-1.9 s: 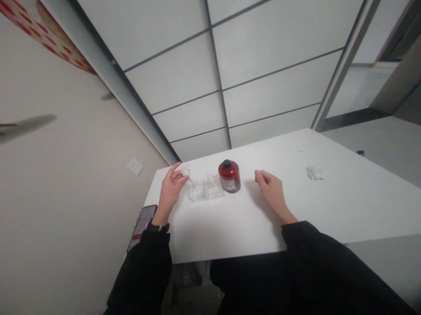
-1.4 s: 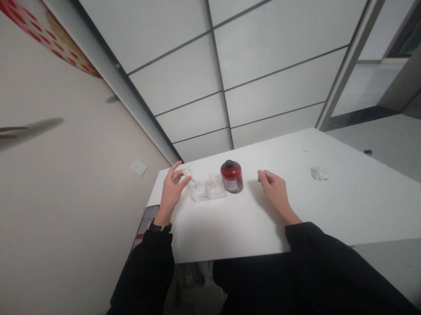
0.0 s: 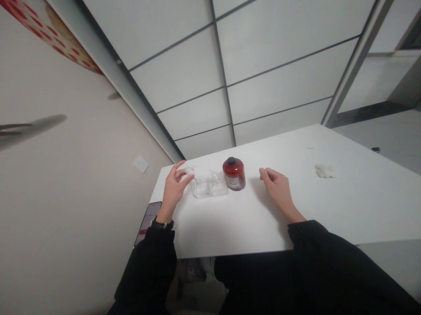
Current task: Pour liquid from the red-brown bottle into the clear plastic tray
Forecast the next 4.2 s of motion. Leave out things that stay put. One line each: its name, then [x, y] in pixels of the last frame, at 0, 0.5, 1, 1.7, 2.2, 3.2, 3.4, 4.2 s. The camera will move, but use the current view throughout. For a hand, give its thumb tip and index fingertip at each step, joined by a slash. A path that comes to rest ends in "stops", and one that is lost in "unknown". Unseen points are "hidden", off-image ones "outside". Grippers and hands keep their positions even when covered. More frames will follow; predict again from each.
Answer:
clear square bottle: [202, 187] [202, 187] [202, 187] [202, 187] [202, 187] [200, 191] [200, 196] [202, 213]
clear plastic dropper: [190, 172] [189, 174] [189, 172] [184, 174] [192, 181] hidden hidden hidden
left hand: [193, 175]/[185, 163] [193, 176]/[186, 164] [193, 174]/[188, 163] [181, 170]/[179, 167] [193, 177]/[189, 175] [201, 196]/[199, 174] [200, 203]/[199, 178] [215, 186]/[212, 171]
right hand: [260, 168]/[264, 182] [260, 168]/[263, 182] [260, 168]/[263, 182] [262, 169]/[266, 183] [256, 172]/[263, 185] [264, 168]/[266, 182] [261, 168]/[265, 179] [261, 170]/[263, 170]

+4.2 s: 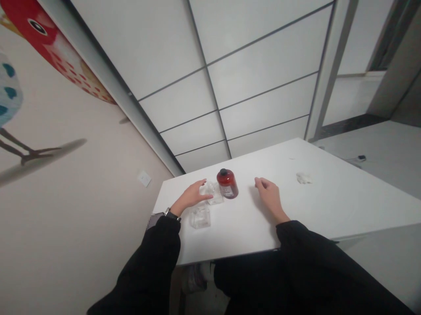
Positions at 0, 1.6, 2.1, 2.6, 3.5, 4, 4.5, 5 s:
clear square bottle: [213, 194] [215, 211] stops
clear plastic dropper: [209, 186] [204, 194] [202, 193] [203, 195] [203, 193] [203, 194] [191, 188] [201, 187]
left hand: [212, 195]/[209, 181] [205, 198]/[204, 185] [202, 195]/[201, 183] [202, 196]/[202, 183] [203, 194]/[202, 184] [203, 194]/[203, 184] [192, 183]/[190, 179] [200, 181]/[197, 178]

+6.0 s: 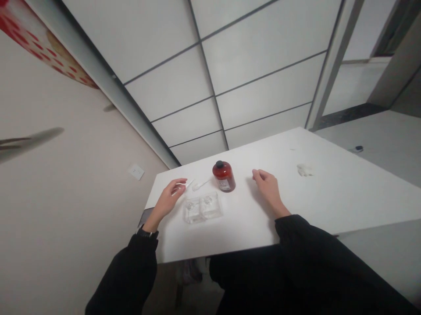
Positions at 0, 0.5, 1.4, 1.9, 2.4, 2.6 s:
red-brown bottle: [224, 177] [224, 177] [232, 185] [234, 229] [240, 224] [240, 218]
black bottle cap: [220, 164] [220, 164] [226, 174] [222, 225] [226, 226] [228, 210]
left hand: [185, 186]/[187, 181] [180, 196]/[190, 194] [173, 203]/[176, 196] [231, 232]/[235, 226] [230, 221]/[244, 211] [236, 208]/[239, 204]
right hand: [250, 169]/[253, 178] [244, 177]/[249, 181] [225, 193]/[234, 169] [227, 239]/[231, 210] [229, 230]/[237, 198] [229, 224]/[238, 196]

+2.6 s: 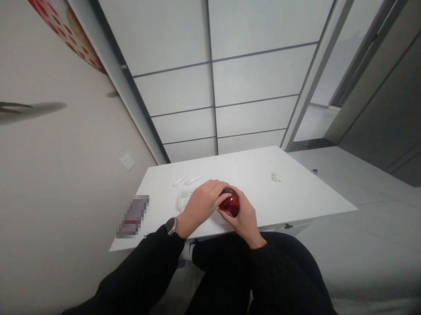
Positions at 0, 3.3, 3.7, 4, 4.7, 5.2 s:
red-brown bottle: [229, 203] [228, 192] [228, 192] [228, 192] [235, 210] [215, 209]
black bottle cap: [224, 192] [214, 176] stops
clear square bottle: [184, 201] [184, 201] [184, 201] [184, 201] [188, 203] [181, 211]

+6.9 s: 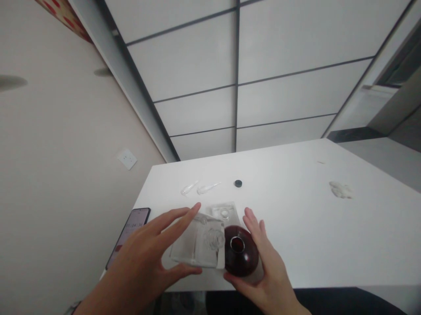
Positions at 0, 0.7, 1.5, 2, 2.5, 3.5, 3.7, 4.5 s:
left hand: [197, 263]/[200, 208] [191, 263]/[206, 211] [189, 258]/[209, 211] [184, 258]/[212, 212] [180, 256]/[212, 212] [190, 262]/[215, 210] [191, 260]/[217, 209] [190, 252]/[221, 209]
right hand: [223, 268]/[247, 219] [221, 270]/[238, 220] [219, 273]/[237, 220] [219, 273]/[237, 220] [221, 272]/[236, 221] [243, 281]/[242, 226] stops

